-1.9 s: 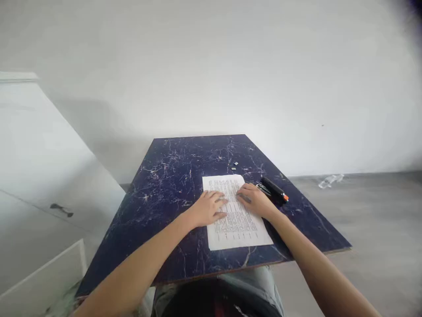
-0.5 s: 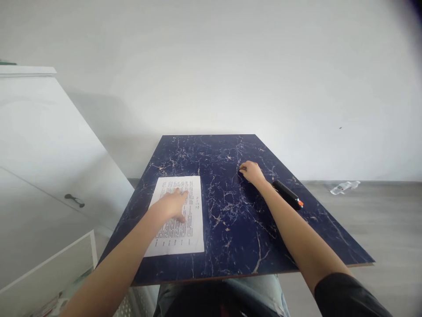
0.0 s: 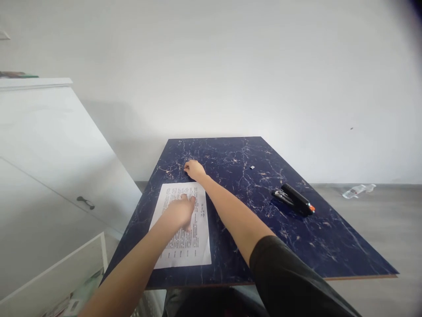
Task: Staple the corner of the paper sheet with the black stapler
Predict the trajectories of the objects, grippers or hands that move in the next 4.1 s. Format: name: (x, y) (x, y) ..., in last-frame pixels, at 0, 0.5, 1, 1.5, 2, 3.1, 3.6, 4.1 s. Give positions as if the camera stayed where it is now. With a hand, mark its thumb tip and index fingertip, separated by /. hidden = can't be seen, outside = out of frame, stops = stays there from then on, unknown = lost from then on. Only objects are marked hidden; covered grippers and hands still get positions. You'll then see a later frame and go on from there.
black stapler with orange button: (295, 200) (295, 200) (295, 200) (295, 200) (295, 200) (295, 200) (295, 200) (285, 194)
small silver staple strip: (253, 167) (225, 165) (200, 164) (200, 164) (248, 166) stops

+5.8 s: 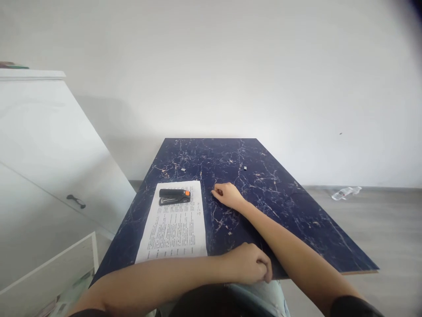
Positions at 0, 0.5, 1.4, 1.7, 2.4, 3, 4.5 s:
left hand: (259, 273)/(268, 286) (236, 244)/(235, 245) (233, 241)/(228, 241) stops
right hand: (213, 191)/(217, 196) (214, 192)/(219, 196) (211, 199)/(218, 203) stops

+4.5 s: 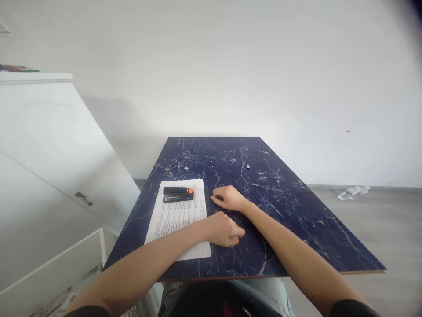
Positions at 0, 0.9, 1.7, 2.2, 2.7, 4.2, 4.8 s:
black stapler with orange button: (178, 194) (178, 194) (178, 194) (178, 194) (224, 179) (223, 182) (190, 191)
left hand: (235, 237)/(232, 238) (235, 237)/(233, 239) (235, 237)/(233, 239) (235, 238)/(233, 240) (215, 191)/(220, 196) (210, 191)/(211, 197) (235, 233)/(232, 235)
right hand: (214, 197)/(221, 201) (214, 198)/(221, 201) (200, 198)/(197, 190) (180, 200)/(185, 194) (225, 181)/(226, 180) (223, 182)/(222, 183) (188, 196)/(198, 197)

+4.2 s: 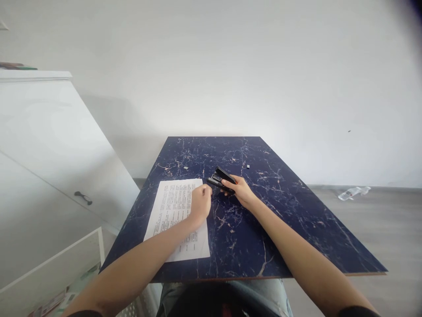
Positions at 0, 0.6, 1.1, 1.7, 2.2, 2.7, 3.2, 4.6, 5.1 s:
printed paper sheets: (178, 217) (178, 217) (204, 214) (229, 210) stops
black stapler with orange button: (223, 181) (189, 190) (208, 189) (228, 187) (228, 191) stops
left hand: (209, 190)/(210, 197) (235, 233)/(232, 236) (215, 189)/(218, 196) (211, 193)/(208, 185) (203, 189)/(206, 185) (206, 186)/(203, 190) stops
right hand: (222, 182)/(221, 182) (187, 196)/(198, 196) (210, 199)/(214, 198) (227, 191)/(229, 190) (227, 197)/(230, 193) (249, 176)/(254, 190) (247, 178)/(254, 191) (244, 190)/(237, 183) (244, 183)/(247, 188)

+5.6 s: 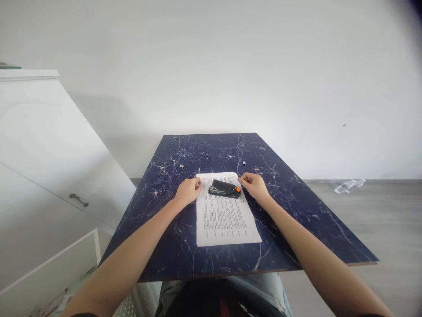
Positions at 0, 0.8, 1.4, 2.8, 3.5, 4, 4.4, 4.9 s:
left hand: (200, 185)/(201, 187) (200, 185)/(201, 187) (200, 185)/(201, 187) (202, 190)/(204, 185) (200, 195)/(204, 183) (199, 192)/(201, 182) (182, 175)/(176, 181) (183, 175)/(176, 181)
right hand: (239, 179)/(243, 185) (239, 179)/(243, 185) (238, 180)/(243, 185) (229, 191)/(228, 184) (232, 191)/(231, 185) (233, 186)/(231, 178) (243, 174)/(243, 187) (241, 176)/(244, 188)

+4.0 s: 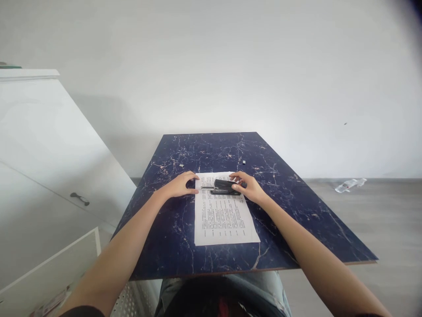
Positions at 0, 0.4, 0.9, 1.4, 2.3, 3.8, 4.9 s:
small silver staple strip: (181, 165) (181, 165) (181, 165) (181, 165) (183, 168) (209, 186) (199, 176)
left hand: (199, 191)/(200, 181) (182, 174)/(175, 180) (183, 174)/(176, 180) (181, 171)/(183, 163) (182, 171)/(186, 171) (209, 189)/(212, 187) (209, 180)/(207, 176)
right hand: (232, 186)/(231, 178) (242, 173)/(243, 186) (241, 175)/(243, 188) (240, 176)/(243, 189) (241, 174)/(244, 188) (241, 175)/(244, 188) (245, 172)/(245, 180)

